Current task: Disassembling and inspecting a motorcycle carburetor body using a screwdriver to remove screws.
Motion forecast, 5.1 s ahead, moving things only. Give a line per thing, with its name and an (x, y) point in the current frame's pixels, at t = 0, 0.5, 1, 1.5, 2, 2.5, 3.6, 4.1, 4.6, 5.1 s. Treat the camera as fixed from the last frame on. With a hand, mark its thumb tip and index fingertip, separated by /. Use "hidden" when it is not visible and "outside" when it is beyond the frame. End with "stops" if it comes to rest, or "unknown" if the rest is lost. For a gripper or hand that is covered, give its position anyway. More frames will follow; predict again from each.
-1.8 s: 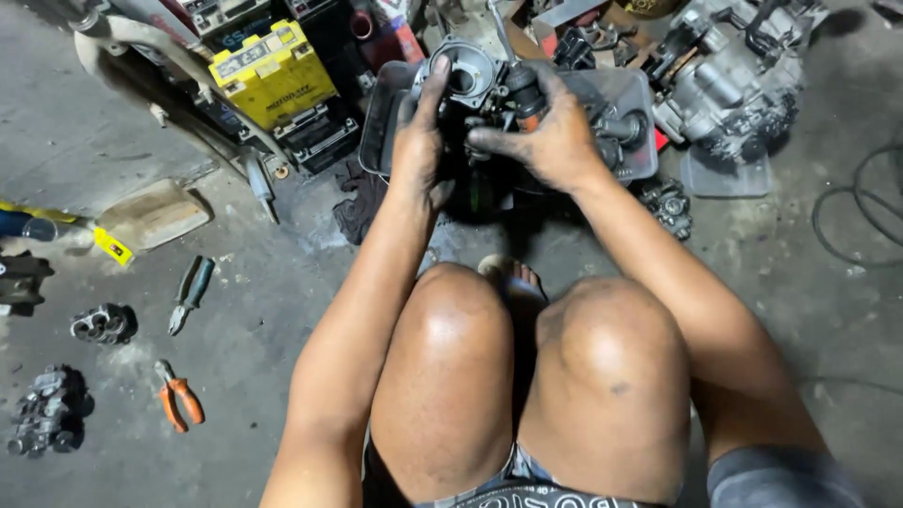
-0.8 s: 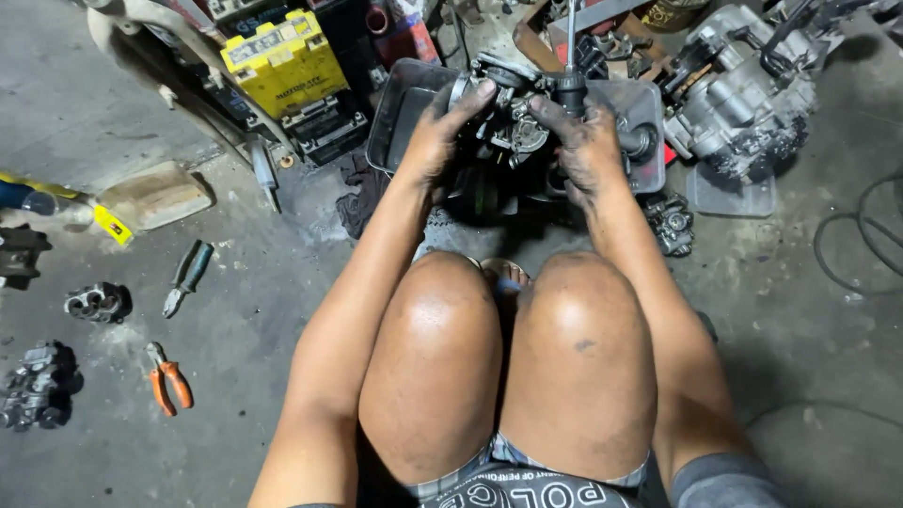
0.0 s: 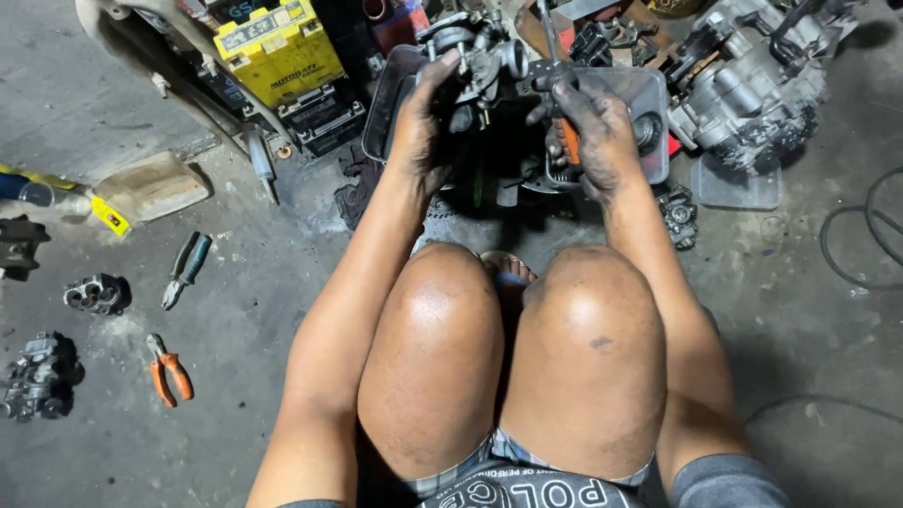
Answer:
metal carburetor body: (474, 63) (458, 69) (472, 73) (491, 75) (495, 79) (492, 81) (494, 78) (487, 74) (483, 57) (488, 56)
orange and black screwdriver: (562, 93) (559, 102) (572, 93) (578, 76) (591, 81) (587, 85) (587, 73) (583, 77) (592, 70) (591, 73)
left hand: (446, 66)/(467, 56) (448, 79)/(413, 51) (478, 89)/(431, 40) (509, 121)/(452, 34) (513, 137)/(455, 33) (505, 136)/(456, 34) (520, 130)/(461, 33) (525, 128)/(461, 17) (523, 121)/(444, 1) (518, 127)/(437, 8)
right hand: (560, 89)/(544, 82) (560, 98)/(541, 89) (554, 108)/(556, 85) (548, 92)/(572, 74) (556, 99)/(577, 81) (553, 102)/(570, 87) (546, 93)/(579, 74) (543, 95)/(569, 75) (548, 88)/(579, 58) (539, 110)/(563, 46)

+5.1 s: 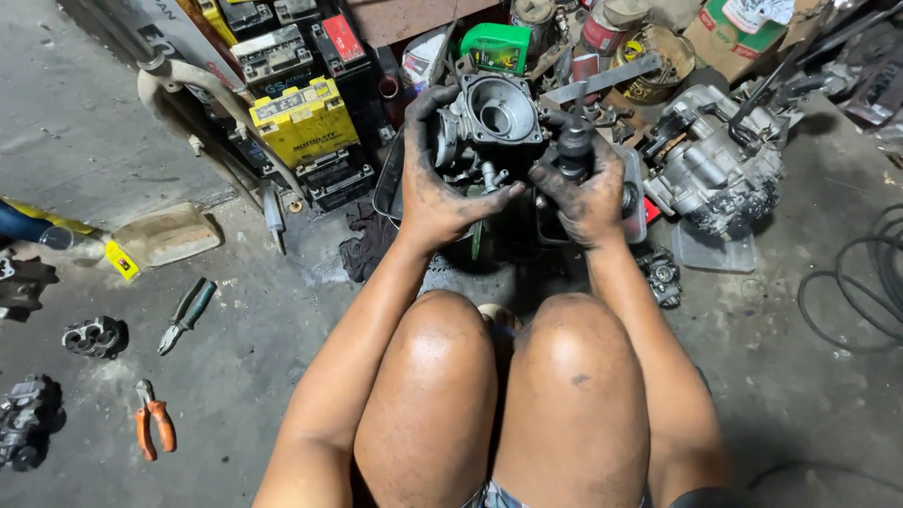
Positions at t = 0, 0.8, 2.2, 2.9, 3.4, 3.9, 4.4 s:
metal carburetor body: (490, 130) (493, 133) (467, 141) (476, 152) (475, 145) (473, 138) (487, 139)
orange and black screwdriver: (574, 145) (574, 136) (565, 169) (554, 171) (568, 172) (565, 168) (568, 155)
left hand: (515, 186)/(451, 94) (489, 122)/(448, 104) (444, 119)/(445, 115) (448, 126)/(459, 118) (445, 121)/(453, 108) (435, 116)/(448, 107) (478, 125)/(452, 119)
right hand: (532, 173)/(551, 124) (540, 170)/(558, 115) (572, 196)/(559, 152) (560, 201)/(549, 153) (571, 204)/(562, 154) (569, 200)/(564, 152) (568, 179)/(568, 139)

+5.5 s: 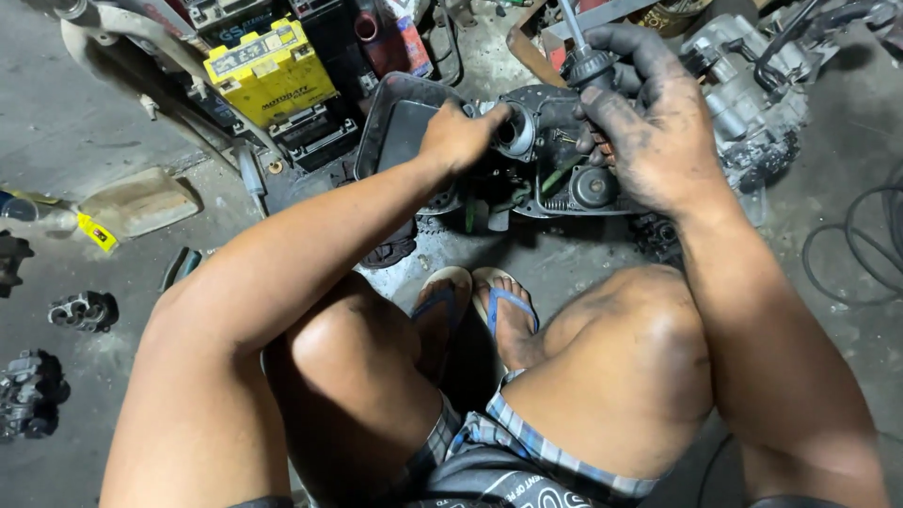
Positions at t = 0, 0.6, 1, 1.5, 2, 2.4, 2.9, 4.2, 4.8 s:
metal carburetor body: (505, 134) (509, 137) (514, 141) (512, 140) (511, 140) (513, 138) (449, 165) stops
orange and black screwdriver: (588, 73) (588, 76) (581, 81) (581, 80) (585, 83) (585, 86) (581, 59) (576, 63) (553, 57)
left hand: (505, 108)/(461, 118) (520, 112)/(466, 133) (509, 127)/(473, 134) (481, 128)/(477, 127) (479, 119)/(480, 115) (478, 120)/(480, 112) outside/(548, 9) (573, 85)/(583, 59) (545, 64)/(565, 93)
right hand: (596, 102)/(591, 40) (588, 107)/(584, 48) (581, 111)/(579, 50) (577, 113)/(577, 51) (583, 115)/(579, 54) (582, 117)/(581, 56) (575, 98)/(590, 57) outside/(585, 29) outside/(546, 34)

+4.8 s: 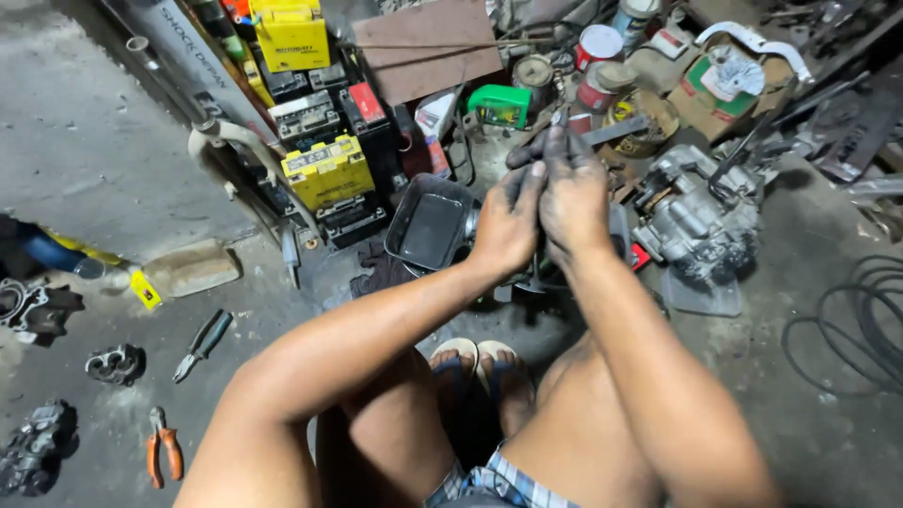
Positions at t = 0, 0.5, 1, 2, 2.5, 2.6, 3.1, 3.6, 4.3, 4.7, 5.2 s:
metal carburetor body: (476, 223) (476, 223) (476, 223) (476, 223) (476, 223) (476, 223) (476, 223) (476, 223) (476, 203) (482, 208) (478, 193)
orange and black screwdriver: (545, 162) (543, 220) (485, 204) (503, 209) (502, 197) (493, 195) (485, 221) (535, 212) (508, 206) (507, 211) (523, 200)
left hand: (539, 165)/(553, 185) (542, 233)/(543, 233) (493, 217)/(479, 188) (508, 222)/(505, 193) (512, 209)/(495, 182) (504, 201)/(485, 178) (443, 181)/(455, 184) (459, 181)/(470, 175) (465, 187)/(470, 186) (481, 194)/(474, 193) (499, 207)/(459, 191)
right hand: (564, 129)/(539, 149) (594, 142)/(564, 149) (538, 209)/(539, 196) (559, 174)/(587, 154) (530, 193)/(538, 177) (511, 217)/(518, 188) (483, 254)/(491, 231) (520, 229)/(534, 202) (504, 240)/(511, 186) (511, 241)/(518, 176) (517, 240)/(547, 155)

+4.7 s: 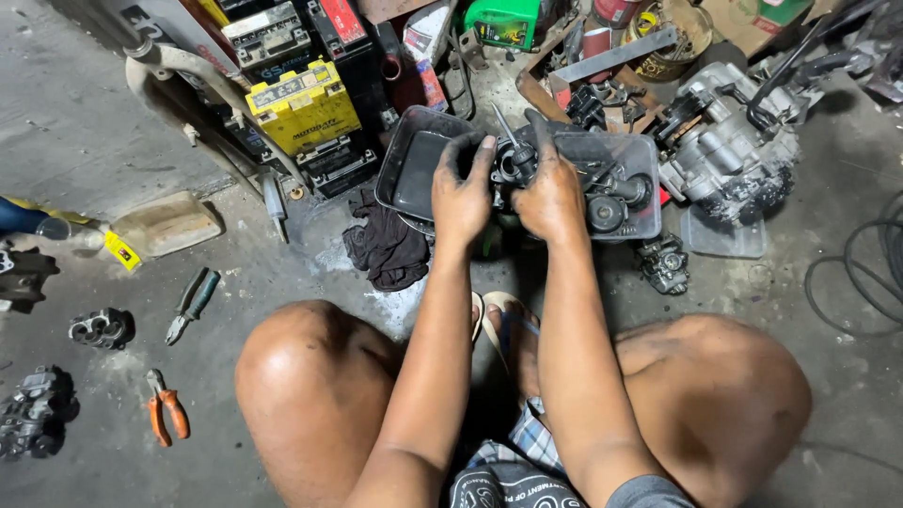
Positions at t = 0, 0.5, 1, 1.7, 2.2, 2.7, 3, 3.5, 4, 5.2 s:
metal carburetor body: (502, 167) (500, 152) (508, 170) (479, 144) (476, 146) (478, 152) (479, 148) (477, 147) (473, 148) (489, 157)
orange and black screwdriver: (522, 158) (545, 147) (534, 159) (557, 169) (556, 174) (563, 180) (567, 173) (563, 177) (556, 195) (566, 198)
left hand: (492, 140)/(483, 137) (515, 157)/(463, 135) (508, 160)/(469, 141) (485, 152)/(431, 126) (494, 167)/(431, 126) (498, 178)/(432, 120) (494, 175)/(430, 116) (496, 174)/(429, 118) (489, 182)/(426, 121) (499, 177)/(445, 118)
right hand: (527, 195)/(535, 114) (535, 195)/(578, 88) (500, 193)/(532, 129) (554, 186)/(566, 156) (558, 177)/(564, 165) (570, 186)/(571, 177) (572, 189)/(578, 160) (576, 188)/(570, 170) (584, 187)/(559, 172) (567, 223)/(562, 185)

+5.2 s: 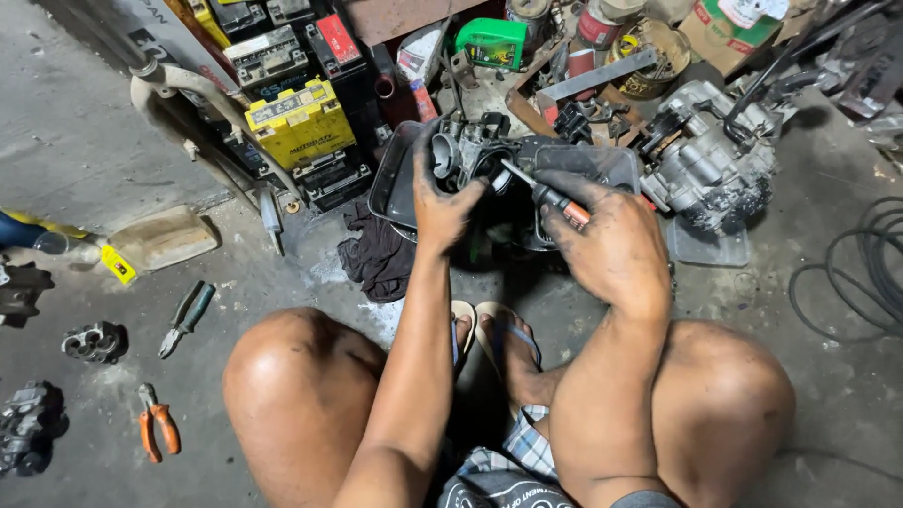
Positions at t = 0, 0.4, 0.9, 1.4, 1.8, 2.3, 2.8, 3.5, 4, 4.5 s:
left hand: (487, 181)/(436, 125) (477, 183)/(429, 122) (478, 179)/(426, 113) (480, 182)/(430, 118) (478, 180)/(427, 123) (455, 152)/(434, 141) (469, 150)/(440, 136) (499, 184)/(455, 128) (493, 183)/(437, 120) (488, 182)/(436, 123)
right hand: (548, 219)/(544, 185) (546, 213)/(541, 180) (544, 206)/(538, 174) (546, 209)/(540, 173) (538, 209)/(536, 177) (543, 205)/(540, 175) (551, 204)/(551, 184) (579, 200)/(572, 188) (567, 199)/(560, 183) (549, 201)/(547, 182)

